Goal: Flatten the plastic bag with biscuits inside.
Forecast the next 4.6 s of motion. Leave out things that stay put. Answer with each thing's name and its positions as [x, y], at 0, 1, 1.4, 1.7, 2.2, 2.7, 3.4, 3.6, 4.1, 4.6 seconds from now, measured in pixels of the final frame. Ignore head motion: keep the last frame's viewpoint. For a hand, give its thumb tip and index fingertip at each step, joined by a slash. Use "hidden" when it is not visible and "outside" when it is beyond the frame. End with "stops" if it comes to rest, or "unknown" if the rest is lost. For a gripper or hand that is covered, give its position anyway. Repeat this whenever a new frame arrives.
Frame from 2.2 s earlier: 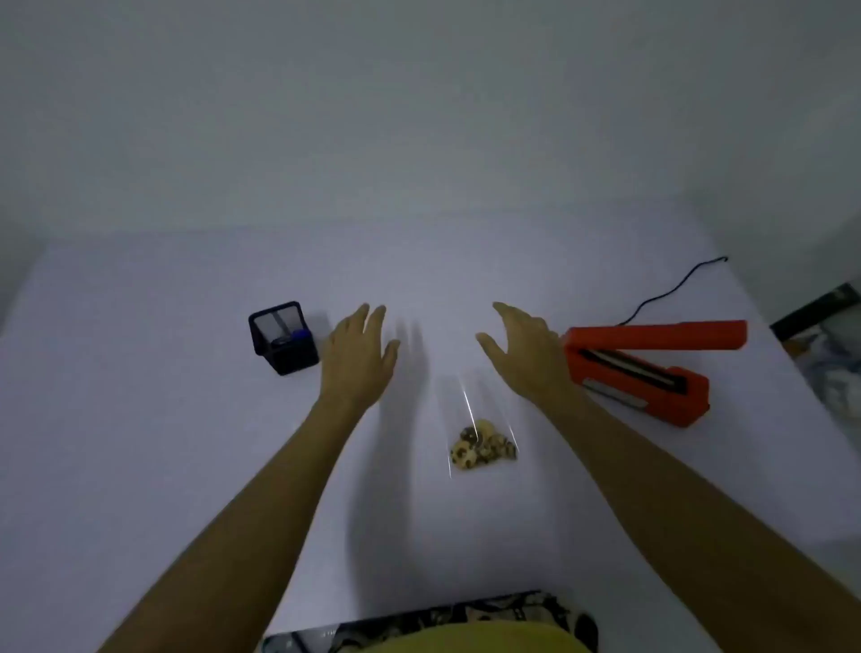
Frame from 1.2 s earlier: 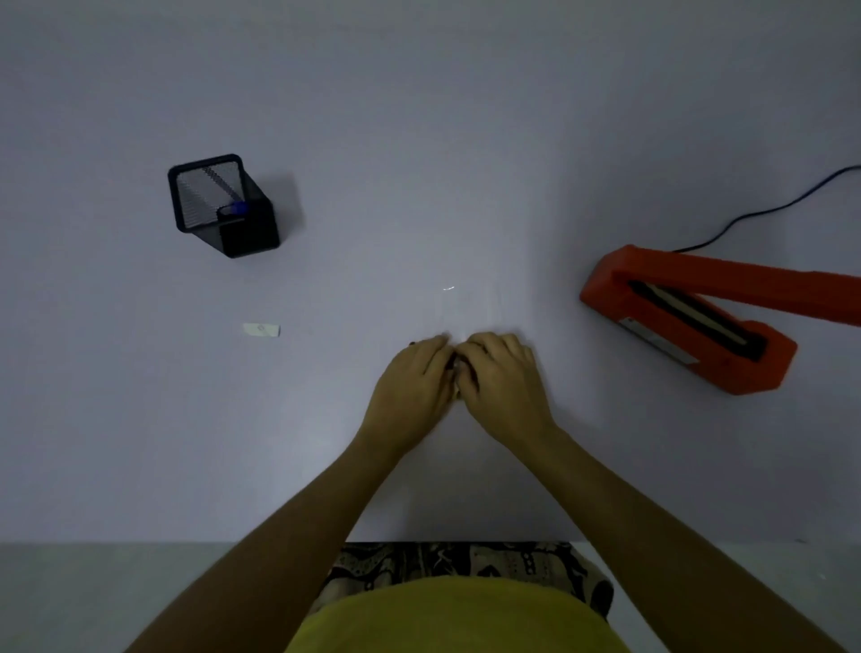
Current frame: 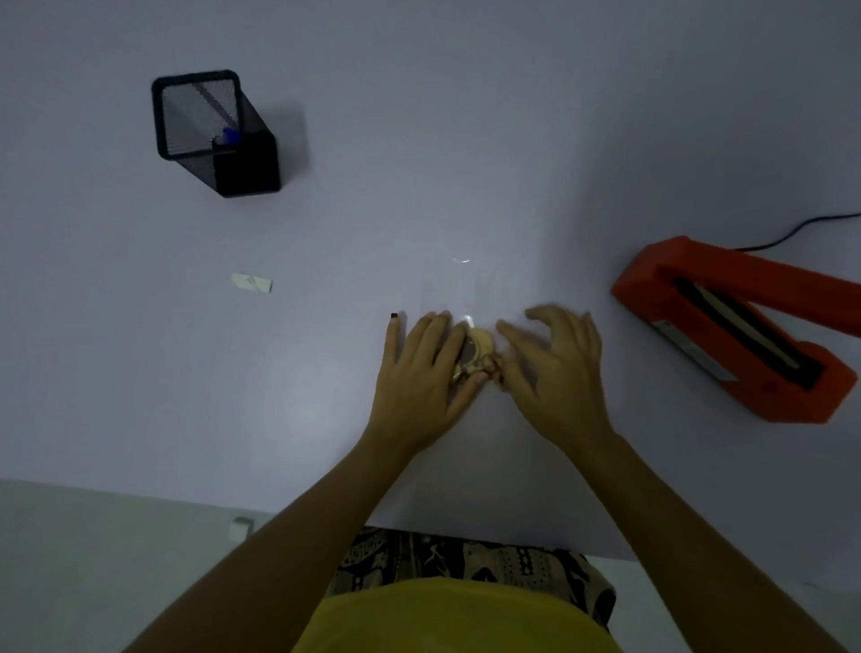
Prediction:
clear plastic bag of biscuits: [471, 330] [473, 350] [474, 353] [471, 352] [472, 332] [472, 327] [477, 325] [479, 325] [479, 326] [471, 326]
right hand: [509, 348]/[507, 325] [458, 325]/[438, 285] [453, 333]/[428, 289] [451, 326]/[427, 290] [472, 284]/[469, 229] [479, 259]/[504, 206] [475, 311]/[528, 235] [502, 318]/[554, 244] [551, 304]/[507, 286] [493, 317]/[474, 283]

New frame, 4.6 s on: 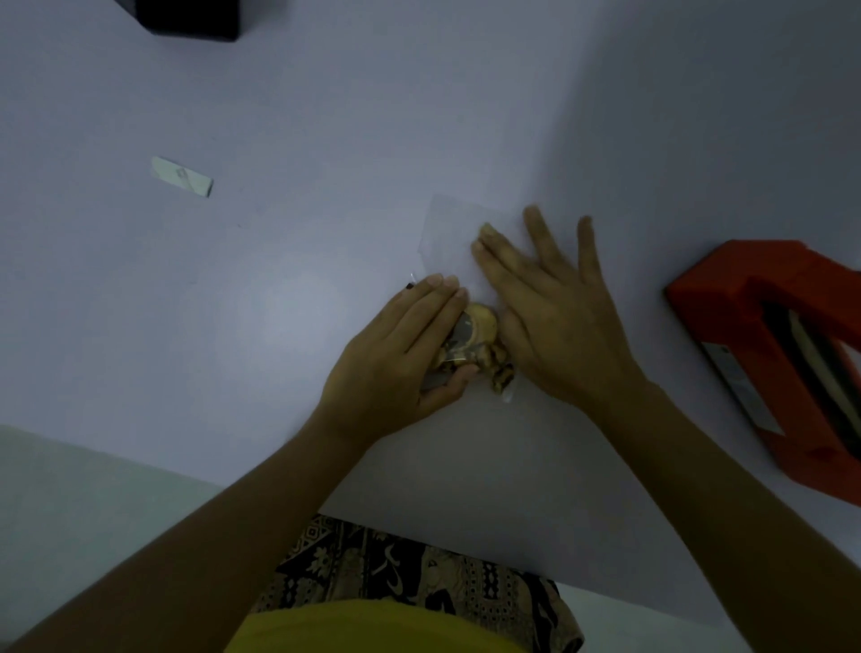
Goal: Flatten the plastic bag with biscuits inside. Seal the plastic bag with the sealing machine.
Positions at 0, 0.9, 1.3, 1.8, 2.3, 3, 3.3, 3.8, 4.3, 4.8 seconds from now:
clear plastic bag of biscuits: [474, 302] [478, 303] [480, 293] [468, 298] [473, 299] [600, 433] [753, 499] [776, 469] [759, 443] [760, 444]
left hand: [471, 349]/[453, 286] [476, 350]/[457, 287] [468, 317]/[482, 295] [453, 185]/[439, 150] [486, 278]/[453, 264] [613, 415]/[605, 430] [788, 461]/[767, 480] [780, 415]/[774, 445] [804, 396]/[751, 401] [796, 401]/[757, 408]
right hand: [504, 294]/[490, 241] [536, 339]/[508, 293] [519, 344]/[501, 303] [527, 334]/[501, 302] [515, 341]/[497, 304] [683, 466]/[662, 447] [815, 541]/[794, 517] [843, 490]/[813, 478] [828, 470]/[803, 460] [828, 471]/[804, 464]

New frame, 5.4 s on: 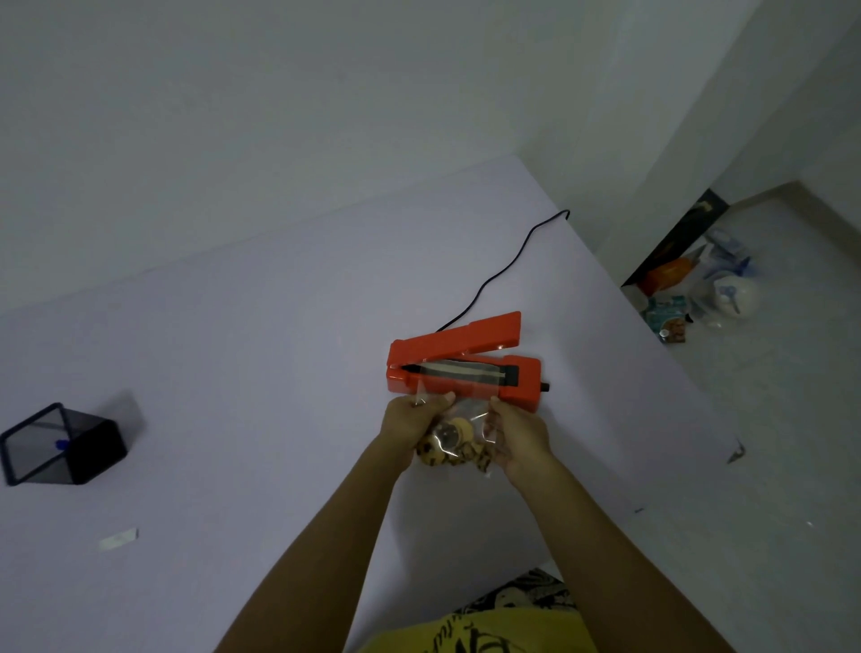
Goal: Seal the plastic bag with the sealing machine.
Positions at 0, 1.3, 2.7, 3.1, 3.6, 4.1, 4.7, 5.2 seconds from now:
left hand: [454, 394]/[449, 406] [449, 390]/[443, 403] [446, 395]/[442, 411] [421, 414]/[423, 416] [387, 381]/[372, 372] [448, 386]/[442, 344] [389, 344]/[380, 316] [410, 386]/[402, 337]
right hand: [490, 405]/[484, 408] [530, 341]/[540, 343] [530, 367]/[547, 381] [530, 367]/[547, 382] [529, 368]/[546, 384] [529, 366]/[546, 386] [500, 425]/[494, 426] [473, 410]/[470, 416]

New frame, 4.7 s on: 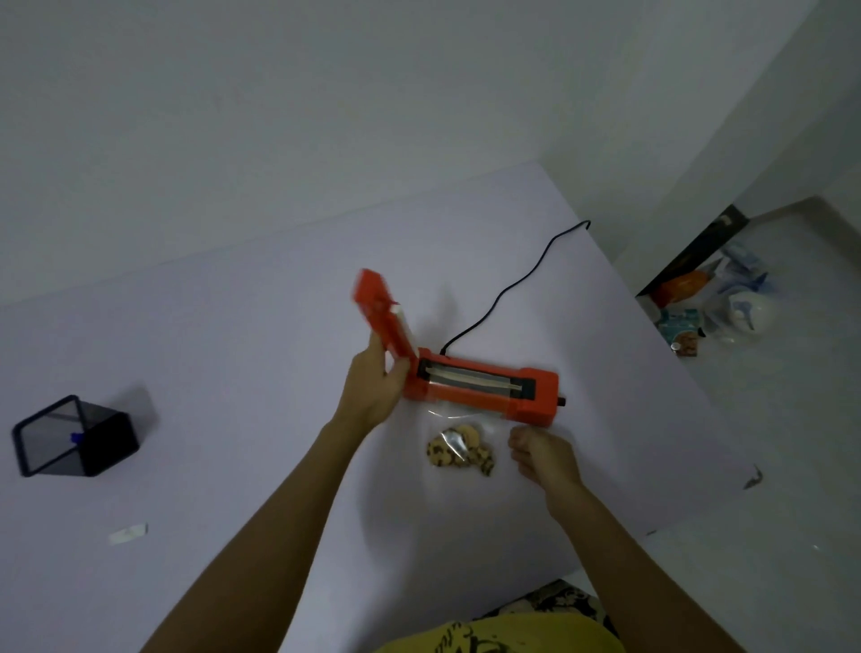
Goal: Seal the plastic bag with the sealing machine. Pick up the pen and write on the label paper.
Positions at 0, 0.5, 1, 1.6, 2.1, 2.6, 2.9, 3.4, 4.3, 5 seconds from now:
clear plastic bag of biscuits: [464, 428] [465, 423] [468, 407] [457, 400] [428, 421] [332, 472] [324, 470] [318, 473] hidden hidden
blue marker pen: [78, 438] [78, 438] [78, 438] [78, 438] [78, 438] [78, 438] [78, 438] [78, 438] [71, 441] outside
left hand: [409, 353]/[400, 323] [426, 395]/[420, 344] [426, 397]/[420, 347] [425, 395]/[417, 351] [380, 442]/[393, 416] [290, 492]/[285, 500] [276, 489]/[258, 472] [301, 518]/[302, 472] [10, 519]/outside outside
right hand: [516, 439]/[509, 440] [490, 423]/[486, 429] [485, 402]/[480, 419] [477, 397]/[478, 420] [452, 410]/[444, 416] [338, 454]/[341, 468] [337, 461]/[353, 431] [297, 515]/[315, 465] [48, 450]/[54, 419] outside

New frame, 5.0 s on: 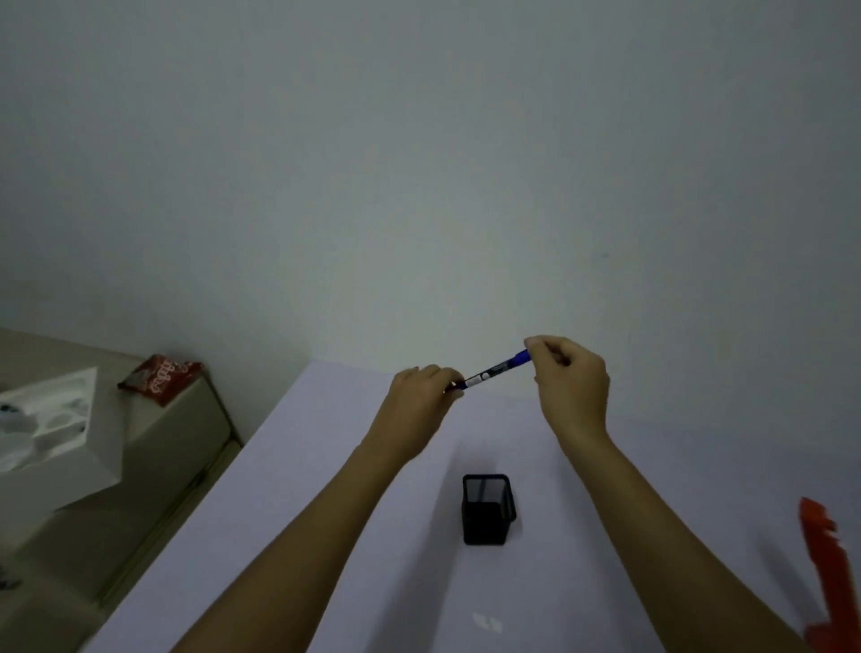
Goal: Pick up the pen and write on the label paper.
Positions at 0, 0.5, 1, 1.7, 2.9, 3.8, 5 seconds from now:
blue marker pen: [492, 372] [538, 314] [662, 286] [577, 410] outside outside [517, 639]
small blue pen cap: [451, 388] [477, 339] [335, 342] [381, 539] [460, 531] stops
left hand: [460, 389]/[460, 374] [469, 329]/[470, 365] [322, 331]/[341, 367] [382, 548]/[376, 561] [403, 556]/[394, 539] [485, 611]/[484, 597] [480, 607]/[480, 605]
right hand: [535, 340]/[525, 342] [507, 290]/[506, 325] [640, 259]/[636, 289] [536, 390]/[534, 397] outside outside [501, 619]/[508, 621]

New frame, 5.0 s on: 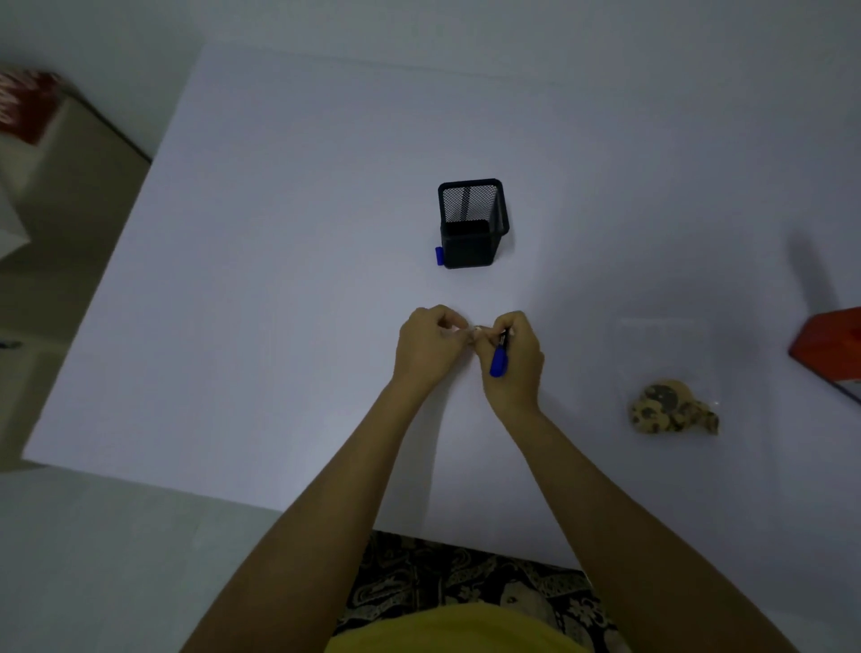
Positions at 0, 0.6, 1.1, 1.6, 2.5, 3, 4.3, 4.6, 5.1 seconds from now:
blue marker pen: [502, 350] [482, 333] [491, 336] [516, 306] [514, 310] [512, 313] [517, 309] [516, 319] [522, 313]
left hand: [462, 327]/[462, 325] [466, 338]/[457, 323] [447, 365]/[457, 342] stops
right hand: [486, 335]/[493, 338] [483, 329]/[474, 333] [469, 305]/[471, 296] [469, 298]/[471, 331] [473, 299]/[483, 326] [473, 298]/[483, 325] [482, 300]/[492, 326] [473, 296]/[483, 316] [485, 300]/[492, 319]

